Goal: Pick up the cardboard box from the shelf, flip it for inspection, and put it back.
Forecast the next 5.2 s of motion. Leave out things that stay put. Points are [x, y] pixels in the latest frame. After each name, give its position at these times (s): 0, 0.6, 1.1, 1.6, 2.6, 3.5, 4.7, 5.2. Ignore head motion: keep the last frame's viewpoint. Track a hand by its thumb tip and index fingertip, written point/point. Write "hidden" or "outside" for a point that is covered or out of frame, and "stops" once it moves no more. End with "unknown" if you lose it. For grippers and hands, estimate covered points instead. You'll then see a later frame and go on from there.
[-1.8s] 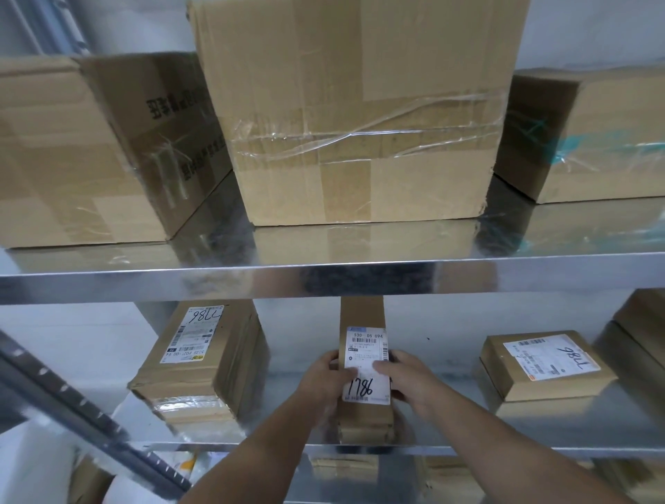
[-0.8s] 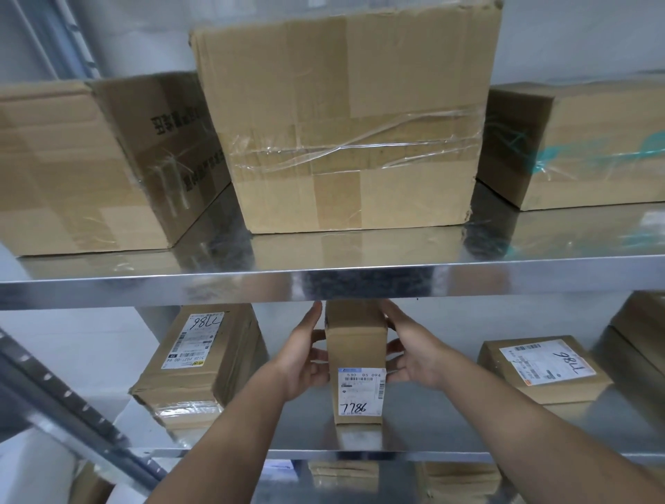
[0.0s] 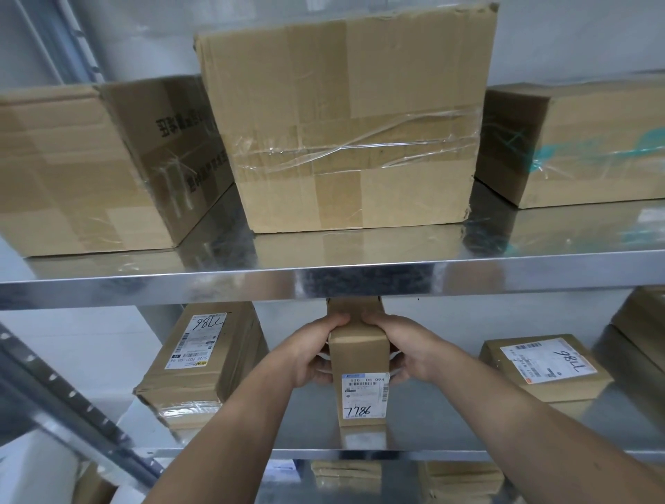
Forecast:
long narrow cardboard box with blue logo: [359, 361] [367, 360] [375, 352] [363, 353] [363, 382] [360, 368] [361, 378] [362, 379]
left hand: [349, 318]/[353, 339] [337, 299]/[345, 338] [311, 352]/[321, 373] [296, 340]/[309, 352] [319, 368]/[312, 379] [304, 359]/[302, 355] [315, 370]/[307, 367] [312, 368]/[306, 366]
right hand: [360, 316]/[360, 340] [369, 310]/[368, 337] [422, 318]/[396, 331] [430, 335]/[424, 327] [398, 365]/[407, 376] [421, 328]/[411, 356] [396, 367]/[410, 371] [391, 369]/[413, 370]

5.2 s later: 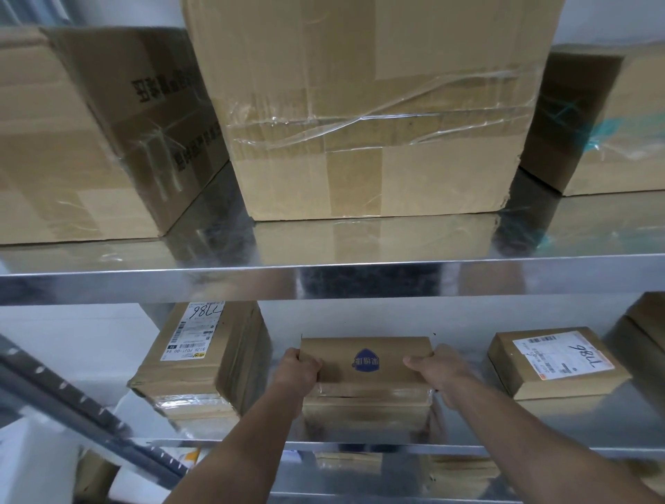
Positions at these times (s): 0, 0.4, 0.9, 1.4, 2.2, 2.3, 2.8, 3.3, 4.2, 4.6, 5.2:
long narrow cardboard box with blue logo: [367, 370] [367, 369] [363, 358] [367, 368] [367, 370] [367, 369] [363, 353] [363, 356] [347, 351] [346, 349] [359, 355]
left hand: [316, 358]/[309, 357] [317, 361]/[310, 358] [307, 346]/[300, 348] [322, 350]/[313, 354] [320, 362]/[313, 360] [321, 361]/[313, 358] [303, 307]/[314, 300] [334, 293]/[345, 290] [328, 305]/[330, 288] [299, 311]/[310, 301] [299, 344]/[314, 329]
right hand: [398, 360]/[419, 360] [403, 360]/[423, 361] [418, 324]/[418, 347] [402, 348]/[417, 357] [406, 360]/[417, 363] [404, 361]/[417, 362] [407, 326]/[400, 348] [389, 291]/[369, 316] [375, 294]/[361, 312] [376, 336]/[391, 338] [377, 335]/[394, 356]

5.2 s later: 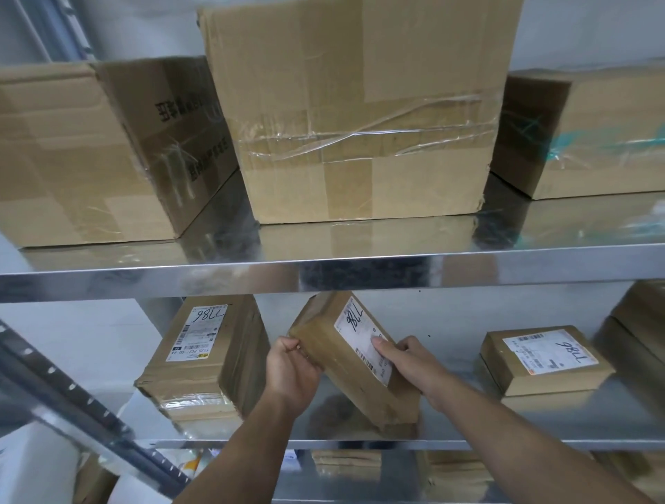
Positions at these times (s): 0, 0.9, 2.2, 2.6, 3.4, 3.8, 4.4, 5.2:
long narrow cardboard box with blue logo: [356, 355] [357, 355] [356, 345] [354, 341] stops
small cardboard box with white label: [545, 360] [545, 360] [545, 360] [545, 360] [545, 360] [545, 360] [556, 362] [536, 340]
left hand: [299, 344]/[313, 329] [327, 343]/[331, 333] [339, 361]/[351, 347] [340, 362]/[349, 354] [420, 314]/[415, 307] [487, 327]/[473, 320] [526, 342]/[567, 364] [497, 310]/[508, 328]
right hand: [372, 334]/[390, 355] [374, 365]/[372, 344] [372, 362]/[368, 345] [364, 359]/[359, 344] [468, 324]/[464, 312] [575, 315]/[562, 306] [609, 353]/[602, 368] [602, 321]/[579, 337]

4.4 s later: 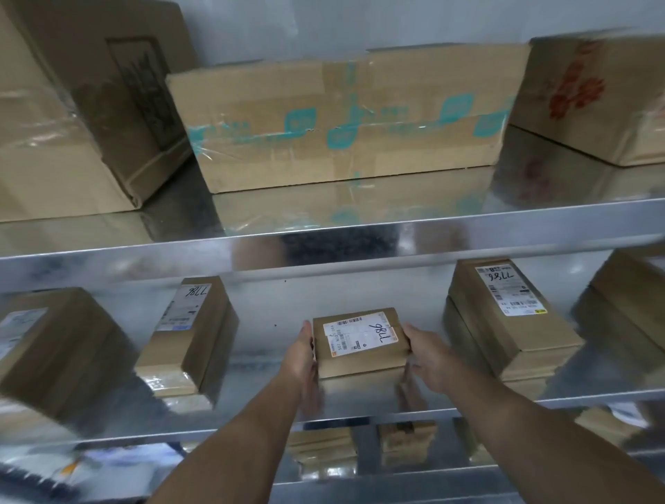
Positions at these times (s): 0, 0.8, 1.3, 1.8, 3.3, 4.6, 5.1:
small cardboard box with white label: [359, 343] [350, 323] [346, 324] [344, 325] [344, 323] [344, 331] [338, 327]
left hand: [314, 327]/[342, 346] [296, 298]/[319, 314] [292, 312]/[313, 326] [281, 308]/[308, 320] [289, 328]/[292, 319] [310, 313]/[323, 325] [303, 314]/[317, 327]
right hand: [400, 332]/[389, 346] [397, 303]/[379, 318] [400, 301]/[386, 323] [395, 293]/[384, 315] [393, 311]/[384, 319] [375, 329]/[363, 337] [368, 321]/[363, 327]

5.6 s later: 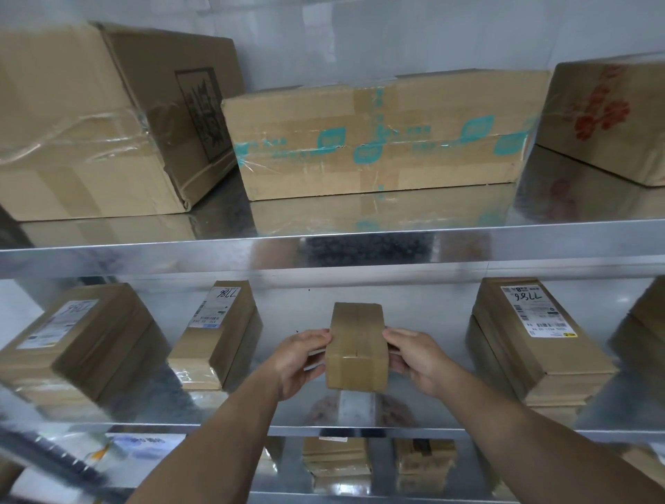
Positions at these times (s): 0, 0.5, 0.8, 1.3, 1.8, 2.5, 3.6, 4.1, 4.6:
small cardboard box with white label: [357, 346] [359, 347] [358, 343] [352, 338] [358, 336] [359, 333] stops
left hand: [330, 337]/[336, 337] [331, 359]/[334, 349] [330, 363]/[331, 340] [324, 346]/[331, 330] [323, 335]/[336, 333] [324, 315]/[339, 327] [338, 305]/[354, 317] [346, 314]/[357, 320] [342, 313]/[355, 319]
right hand: [382, 334]/[374, 335] [381, 346]/[379, 337] [379, 346]/[377, 334] [387, 317]/[372, 321] [392, 314]/[379, 324] [396, 308]/[383, 321] [388, 349]/[376, 330] [381, 360]/[379, 330] [377, 343]/[372, 330]

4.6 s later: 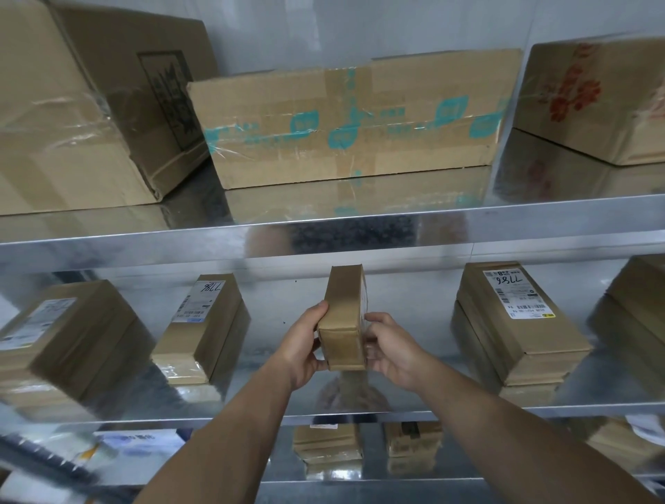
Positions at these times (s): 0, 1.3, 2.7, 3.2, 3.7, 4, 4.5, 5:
small cardboard box with white label: [344, 318] [347, 330] [349, 340] [350, 339] [352, 326] [344, 325] [347, 331] [345, 332]
left hand: [326, 302]/[339, 308] [319, 329]/[335, 340] [333, 344]/[334, 351] [333, 345]/[334, 351] [328, 325]/[332, 331] [308, 298]/[329, 322] [332, 298]/[339, 319] [329, 302]/[336, 323]
right hand: [362, 330]/[356, 318] [365, 343]/[367, 326] [362, 347]/[363, 351] [360, 350]/[362, 353] [368, 305]/[361, 320] [379, 285]/[368, 320] [345, 294]/[349, 314] [344, 301]/[351, 314]

